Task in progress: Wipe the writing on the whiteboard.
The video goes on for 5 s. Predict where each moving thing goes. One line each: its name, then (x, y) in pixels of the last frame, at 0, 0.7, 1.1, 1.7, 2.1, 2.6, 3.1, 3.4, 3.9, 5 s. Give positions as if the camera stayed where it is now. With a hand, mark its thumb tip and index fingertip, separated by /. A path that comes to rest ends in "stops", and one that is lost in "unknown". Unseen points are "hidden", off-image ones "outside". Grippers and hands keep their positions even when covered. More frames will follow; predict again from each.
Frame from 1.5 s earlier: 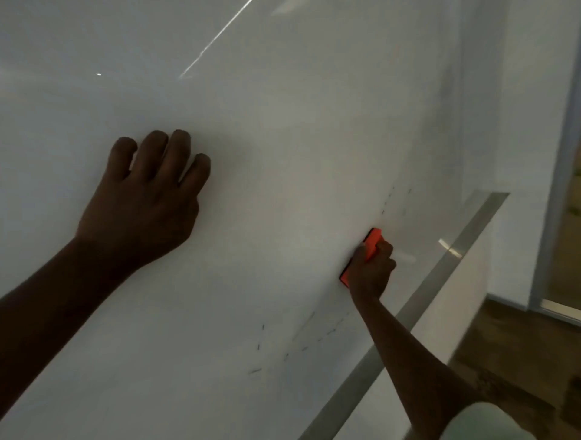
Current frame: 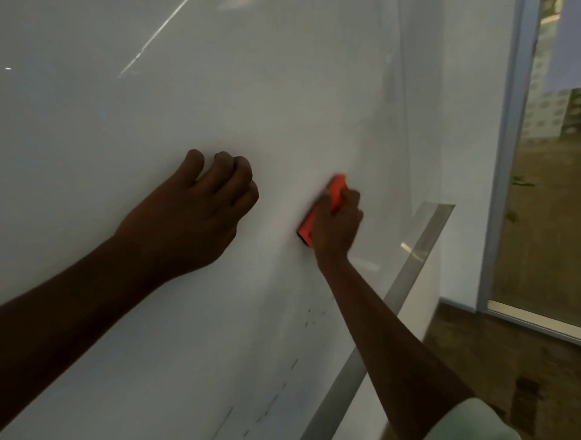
orange whiteboard eraser: (322, 210) (299, 208) (335, 330) (341, 313) outside outside outside (200, 426) outside outside
left hand: (231, 204)/(234, 174) (234, 199)/(234, 170) (243, 253)/(251, 225) (210, 331)/(221, 303) (120, 363)/(140, 331) (88, 406)/(107, 369) (92, 407)/(110, 373) (94, 409)/(113, 370) (125, 403)/(138, 369) outside
right hand: (324, 190)/(336, 190) (300, 196)/(314, 189) (344, 317)/(348, 323) (349, 299)/(353, 305) outside outside outside/(219, 426) (212, 429)/(212, 406) outside/(238, 434) (72, 436)/(40, 389)

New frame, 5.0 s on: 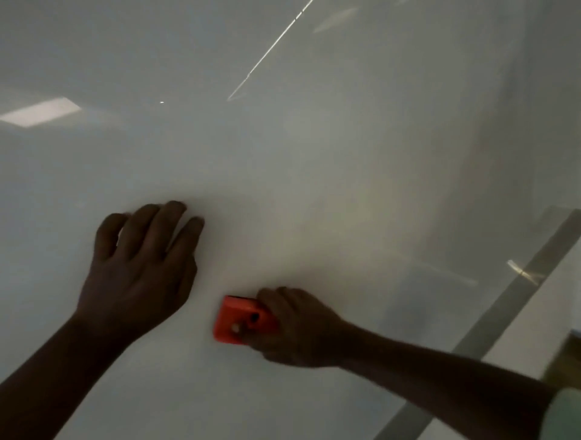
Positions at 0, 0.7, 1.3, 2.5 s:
orange whiteboard eraser: (247, 320) (393, 283) (422, 330) (400, 425)
left hand: (181, 243)/(186, 214) (322, 279)/(329, 256) (351, 300)/(357, 272) (363, 372)/(372, 344)
right hand: (266, 318)/(258, 279) (380, 300)/(391, 278) (427, 322)/(438, 321) (382, 427)/(421, 404)

